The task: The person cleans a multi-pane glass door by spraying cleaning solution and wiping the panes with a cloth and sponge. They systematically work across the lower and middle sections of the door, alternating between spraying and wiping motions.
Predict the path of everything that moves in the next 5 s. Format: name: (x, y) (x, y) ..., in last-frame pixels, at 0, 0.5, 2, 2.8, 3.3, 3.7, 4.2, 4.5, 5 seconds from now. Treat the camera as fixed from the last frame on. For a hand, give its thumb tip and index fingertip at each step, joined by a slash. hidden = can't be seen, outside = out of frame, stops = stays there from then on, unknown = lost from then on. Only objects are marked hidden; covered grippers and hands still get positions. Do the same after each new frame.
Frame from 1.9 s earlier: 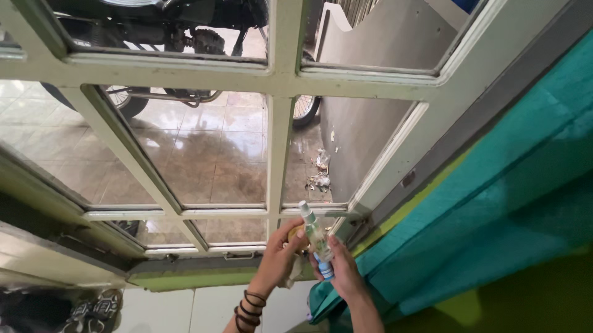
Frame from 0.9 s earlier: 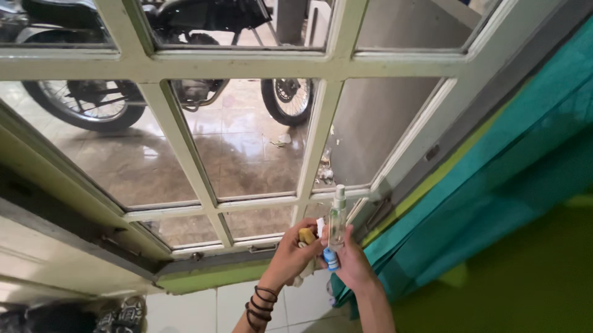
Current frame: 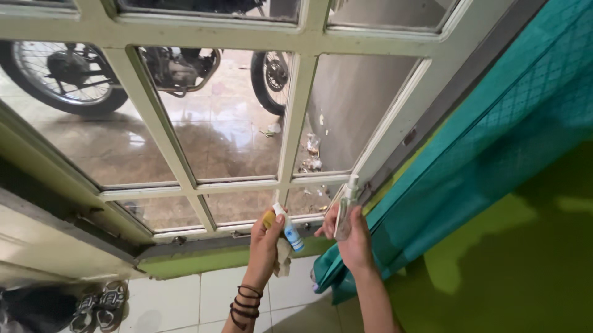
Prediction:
clear spray bottle: (346, 209) (358, 202) (337, 200) (335, 244) (337, 250) (333, 246) (332, 218) (322, 213) (302, 208)
small blue bottle with white cap: (290, 231) (300, 228) (299, 227) (297, 233) (301, 235) (308, 232) (310, 226) (318, 237) (304, 233)
beige cloth: (283, 259) (292, 256) (294, 256) (293, 261) (297, 262) (306, 261) (313, 253) (314, 260) (306, 255)
yellow sponge: (269, 219) (279, 215) (280, 215) (279, 220) (283, 223) (286, 222) (288, 218) (302, 228) (283, 222)
left hand: (281, 217)/(287, 211) (289, 213)/(296, 210) (289, 212)/(296, 207) (288, 219)/(295, 216) (291, 220)/(298, 217) (293, 219)/(300, 214) (297, 213)/(305, 211) (319, 224)/(321, 216) (297, 214)/(301, 218)
right hand: (362, 206)/(335, 216) (378, 197)/(349, 197) (337, 195)/(325, 209) (333, 238)/(331, 254) (336, 245)/(335, 261) (337, 244)/(325, 246) (329, 229)/(335, 212) (324, 224)/(326, 210) (327, 227)/(327, 210)

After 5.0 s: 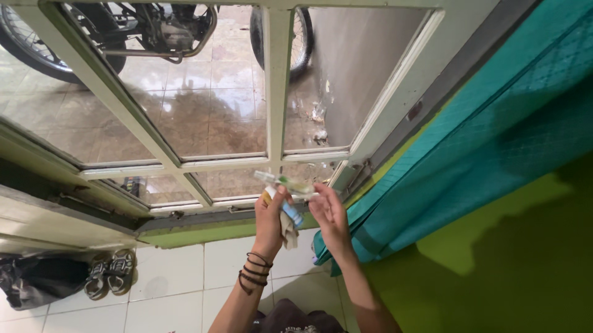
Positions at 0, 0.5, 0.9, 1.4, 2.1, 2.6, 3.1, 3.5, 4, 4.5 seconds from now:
clear spray bottle: (287, 183) (273, 181) (283, 186) (264, 183) (248, 162) (271, 158) (279, 162) (274, 166) (265, 162) (262, 163)
small blue bottle with white cap: (288, 209) (287, 201) (297, 209) (284, 203) (260, 171) (260, 169) (267, 171) (263, 176) (255, 173) (252, 175)
beige cloth: (289, 232) (290, 219) (302, 236) (343, 226) (366, 123) (326, 102) (335, 94) (314, 136) (342, 52) (358, 47)
yellow sponge: (266, 197) (263, 201) hidden hidden (242, 181) (263, 174) (267, 177) (264, 182) (259, 178) (255, 181)
left hand: (281, 189)/(286, 193) (269, 190)/(278, 193) (276, 195)/(290, 198) (260, 193)/(273, 195) (253, 165)/(251, 149) (268, 166)/(266, 143) (271, 169)/(270, 144) (271, 173)/(267, 149) (264, 171)/(260, 147) (261, 172)/(257, 149)
right hand: (312, 203)/(314, 185) (292, 231)/(291, 222) (311, 246)/(315, 245) (359, 228)/(348, 212) (358, 137)/(362, 133) (323, 126)/(314, 106) (299, 121)/(330, 94) (295, 164)/(308, 136) (315, 74)/(321, 61) (350, 70)/(365, 40)

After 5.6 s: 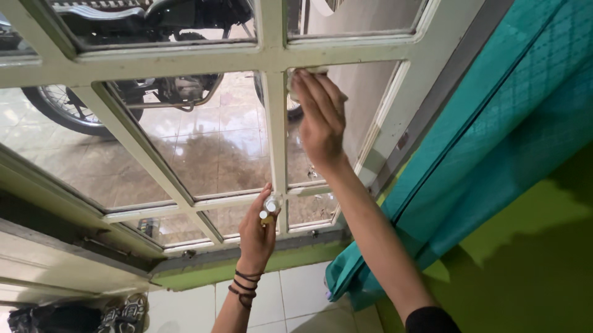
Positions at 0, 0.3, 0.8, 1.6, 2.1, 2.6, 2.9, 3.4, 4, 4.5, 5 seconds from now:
clear spray bottle: (272, 203) (270, 201) (275, 203) (277, 205) (282, 207) (269, 206) (273, 206) (269, 210) stops
small blue bottle with white cap: (263, 215) (262, 212) (265, 213) (268, 215) (273, 218) (261, 218) (264, 218) (261, 222) stops
beige cloth: (304, 78) (304, 125) (301, 115) (356, 132) (364, 78) (365, 75) (294, 93) (301, 126) (307, 114) (324, 79) (304, 161)
yellow sponge: (267, 220) (265, 218) (269, 218) (271, 222) (276, 224) (264, 224) (267, 224) (265, 227) stops
left hand: (274, 210)/(268, 188) (274, 206)/(267, 186) (278, 209)/(270, 188) (281, 210)/(273, 189) (285, 213)/(279, 193) (276, 213)/(267, 192) (278, 214)/(270, 193) (275, 215)/(267, 196) (273, 217)/(265, 198) stops
right hand: (308, 99)/(299, 83) (302, 133)/(288, 127) (297, 133)/(287, 128) (347, 142)/(342, 136) (360, 90)/(354, 77) (356, 88)/(359, 69) (294, 115)/(281, 102) (305, 140)/(289, 133) (311, 130)/(296, 121) (327, 104)/(321, 95) (317, 170)/(302, 166)

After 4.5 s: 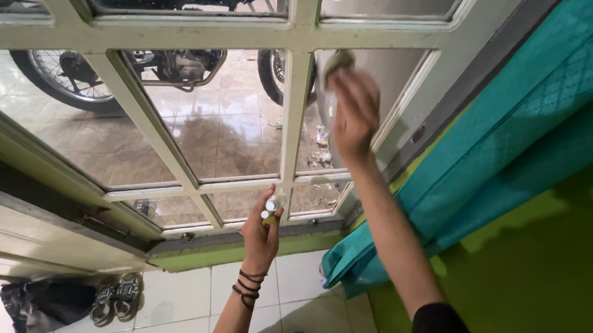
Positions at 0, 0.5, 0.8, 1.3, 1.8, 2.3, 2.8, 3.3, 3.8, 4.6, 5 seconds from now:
clear spray bottle: (272, 203) (275, 203) (276, 201) (288, 202) (288, 204) (294, 204) (281, 204) (274, 202) stops
small blue bottle with white cap: (265, 215) (267, 214) (268, 212) (279, 212) (280, 215) (285, 214) (272, 214) (265, 212) stops
beige cloth: (338, 66) (311, 151) (374, 68) (342, 151) (351, 139) (373, 87) (314, 94) (327, 77) (337, 90) (321, 99) (358, 76)
yellow sponge: (269, 220) (270, 220) (270, 218) (283, 218) (283, 221) (288, 220) (276, 220) (269, 218) stops
left hand: (278, 210)/(271, 189) (280, 209)/(274, 189) (280, 207)/(274, 186) (291, 208)/(286, 188) (293, 211)/(287, 191) (300, 211)/(293, 190) (287, 211)/(280, 192) (280, 208)/(273, 189) stops
right hand: (339, 92)/(333, 83) (323, 160)/(309, 155) (381, 94)/(369, 84) (354, 159)/(338, 154) (363, 149)/(349, 145) (381, 106)/(372, 98) (312, 113)/(308, 102) (320, 102)/(321, 89) (331, 100)/(333, 85) (314, 118)/(314, 108) (349, 96)/(345, 88)

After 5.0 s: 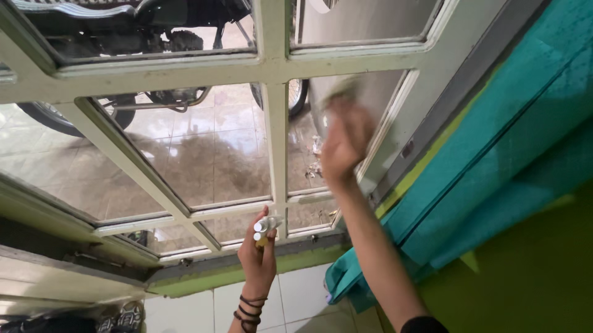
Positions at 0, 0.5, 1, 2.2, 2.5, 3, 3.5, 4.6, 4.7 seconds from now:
clear spray bottle: (267, 224) (268, 227) (272, 229) (261, 241) (263, 239) (267, 238) (270, 236) (270, 230) (271, 230)
small blue bottle with white cap: (258, 236) (257, 239) (261, 241) (253, 253) (255, 251) (259, 251) (260, 249) (261, 242) (262, 242)
beige cloth: (341, 94) (370, 97) (338, 135) (320, 184) (292, 183) (301, 182) (335, 122) (304, 189) (299, 193)
yellow sponge: (261, 242) (262, 245) (266, 248) (258, 260) (260, 258) (262, 258) (264, 255) (265, 249) (265, 248)
left hand: (271, 230)/(263, 212) (272, 232)/(264, 214) (277, 236)/(270, 216) (268, 246)/(262, 228) (271, 245)/(263, 226) (273, 244)/(265, 225) (275, 243)/(268, 225) (275, 236)/(269, 218) (276, 236)/(269, 217)
right hand: (333, 113)/(329, 107) (356, 118)/(357, 106) (342, 150)/(335, 142) (315, 191)/(316, 188) (290, 195)/(291, 189) (299, 191)/(292, 183) (329, 142)/(326, 133) (306, 193)/(291, 185) (307, 203)/(292, 195)

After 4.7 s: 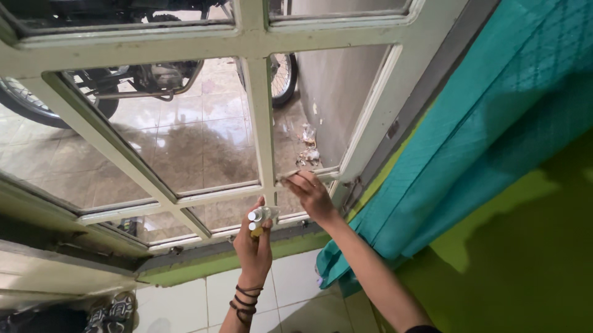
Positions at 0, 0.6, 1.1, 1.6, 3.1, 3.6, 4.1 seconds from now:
clear spray bottle: (262, 214) (262, 214) (268, 217) (261, 220) (233, 205) (249, 206) (254, 209)
small blue bottle with white cap: (253, 226) (254, 227) (259, 229) (252, 232) (228, 217) (241, 219) (244, 222)
beige cloth: (289, 177) (330, 93) (327, 142) (332, 70) (288, 145) (286, 122) (300, 144)
yellow sponge: (257, 232) (258, 233) (263, 235) (256, 238) (233, 223) (246, 226) (249, 229)
left hand: (267, 220)/(259, 201) (267, 221)/(260, 203) (274, 224)/(267, 206) (266, 225)/(259, 208) (242, 209)/(233, 190) (256, 211)/(248, 193) (260, 214)/(251, 196)
right hand: (297, 186)/(282, 179) (335, 107)/(320, 102) (329, 152)/(324, 144) (311, 89)/(324, 70) (290, 160)/(275, 155) (292, 133)/(277, 127) (305, 155)/(292, 152)

